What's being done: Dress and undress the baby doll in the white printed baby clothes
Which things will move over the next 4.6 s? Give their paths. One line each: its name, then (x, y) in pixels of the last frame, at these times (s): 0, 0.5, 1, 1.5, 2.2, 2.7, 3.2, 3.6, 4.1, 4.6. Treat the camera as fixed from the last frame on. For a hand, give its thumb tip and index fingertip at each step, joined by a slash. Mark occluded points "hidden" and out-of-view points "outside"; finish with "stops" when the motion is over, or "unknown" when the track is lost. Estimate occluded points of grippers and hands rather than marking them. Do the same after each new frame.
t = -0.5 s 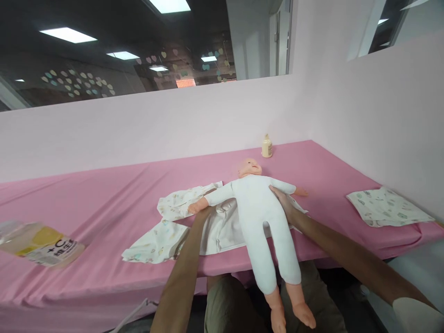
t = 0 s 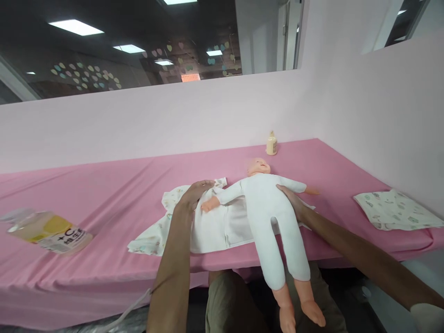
baby doll with white body: (265, 200) (268, 200) (275, 198) (274, 195) (272, 198) (278, 197) (271, 190) (276, 190) (274, 191) (270, 193)
white printed baby shirt: (229, 222) (234, 220) (234, 218) (245, 213) (248, 210) (247, 211) (275, 201) (279, 202) hidden hidden
left hand: (216, 186)/(216, 185) (214, 185)/(212, 180) (208, 179)/(202, 175) (238, 166)/(234, 159) (248, 205)/(254, 195) (276, 185)/(279, 178) (296, 189)/(298, 181) (301, 185)/(299, 181) (316, 189)/(314, 179) (311, 183)/(305, 181)

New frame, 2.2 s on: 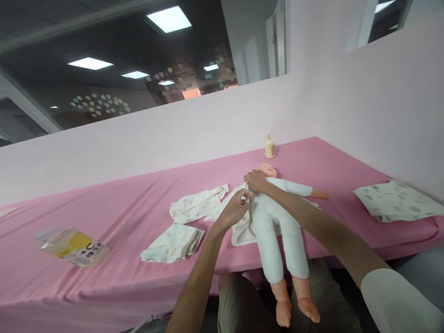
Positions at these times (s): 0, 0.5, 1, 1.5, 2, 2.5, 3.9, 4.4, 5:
white printed baby shirt: (248, 213) (250, 214) (277, 203) (281, 203) hidden hidden (271, 201) (272, 204) (273, 208)
left hand: (247, 208)/(252, 199) (273, 186)/(276, 179) (295, 189)/(297, 181) (298, 184)/(296, 180) (313, 186)/(311, 177) (308, 182)/(304, 180) (246, 221)/(243, 216) (261, 215)/(260, 222) (258, 188)/(254, 196)
right hand: (249, 181)/(247, 183) (315, 204)/(315, 208) (322, 203)/(321, 207) (346, 172)/(342, 175) unknown

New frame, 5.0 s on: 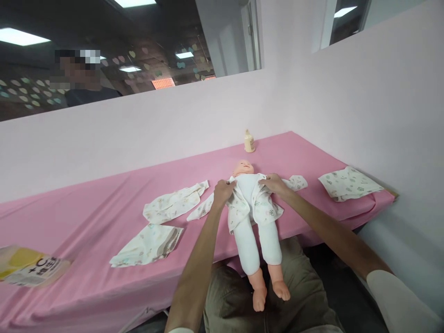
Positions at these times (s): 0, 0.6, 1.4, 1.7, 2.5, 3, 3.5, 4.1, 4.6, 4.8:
left hand: (235, 182)/(231, 190) (231, 174)/(234, 174) (237, 175)/(238, 179) (238, 177)/(241, 179) (239, 179)/(240, 178) (232, 192)/(233, 195) (239, 186)/(241, 191) (238, 188)/(243, 189) (240, 190)/(245, 189) (238, 188)/(241, 192)
right hand: (260, 183)/(265, 183) (253, 166)/(253, 170) (241, 171)/(239, 177) (241, 175)/(237, 178) (245, 182)/(239, 177) (254, 185)/(252, 187) (245, 182)/(242, 183) (245, 185)/(240, 183) (248, 192)/(236, 186) (248, 194)/(234, 189)

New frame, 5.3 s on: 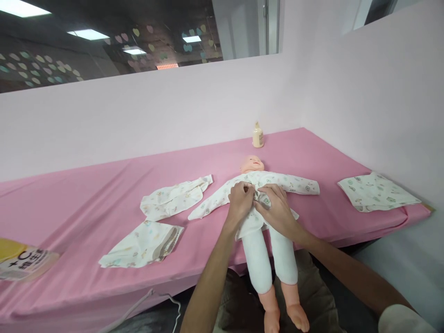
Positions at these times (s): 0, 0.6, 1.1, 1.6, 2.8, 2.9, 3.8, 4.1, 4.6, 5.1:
baby doll with white body: (259, 201) (259, 201) (259, 201) (259, 201) (259, 201) (259, 201) (262, 182) (263, 182) (264, 180) (266, 185)
white printed baby shirt: (259, 199) (259, 197) (259, 197) (258, 196) (260, 196) (260, 196) (261, 182) (263, 182) (271, 171) (292, 190)
white printed baby pants: (376, 191) (376, 191) (376, 191) (376, 191) (376, 191) (376, 191) (376, 191) (376, 191) (376, 191) (392, 188)
left hand: (252, 187)/(253, 193) (253, 203)/(257, 204) (255, 199)/(258, 202) (257, 201)/(261, 205) (254, 199)/(257, 212) (255, 201)/(256, 211) (242, 181)/(239, 177) (242, 212)/(242, 205) (235, 179)/(233, 178) (232, 194)/(233, 187)
right hand: (257, 202)/(256, 193) (263, 198)/(260, 194) (268, 199)/(264, 201) (265, 196)/(258, 196) (263, 215)/(255, 202) (263, 215)/(255, 204) (276, 181)/(272, 181) (285, 201)/(278, 200) (281, 176)/(279, 176) (367, 192)/(363, 184)

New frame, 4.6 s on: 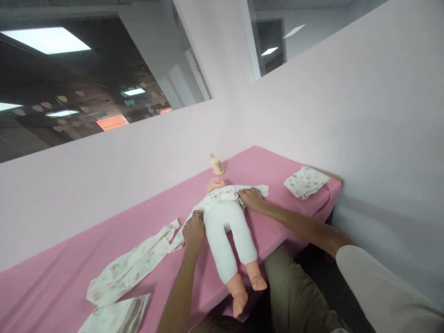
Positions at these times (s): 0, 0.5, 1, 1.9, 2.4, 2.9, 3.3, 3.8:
white printed baby shirt: (221, 198) (216, 214) (216, 214) (216, 214) (216, 214) (216, 214) (216, 214) hidden
white printed baby pants: (305, 182) (313, 176) (253, 235) (205, 228) (227, 230) (247, 267) (255, 280) (238, 257)
left hand: (200, 214)/(199, 215) (200, 231)/(201, 224) (267, 247)/(254, 231) (198, 201)/(197, 193) (187, 209)/(192, 207) (194, 176)/(197, 179) (190, 178)/(188, 180) (205, 193)/(206, 192)
right hand: (241, 195)/(240, 196) (304, 184)/(301, 179) (264, 226)/(259, 224) (221, 216)/(214, 209) (241, 182)/(234, 187) (218, 191)/(212, 180) (226, 179)/(226, 185) (246, 168)/(236, 168)

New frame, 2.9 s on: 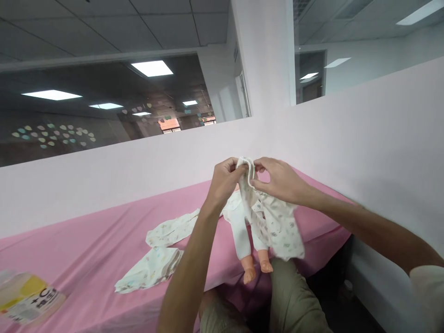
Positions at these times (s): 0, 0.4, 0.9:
left hand: (247, 167)/(247, 169) (246, 167)/(243, 168) (247, 180)/(247, 180)
right hand: (257, 179)/(254, 172) (264, 172)/(263, 175) (275, 170)/(268, 170)

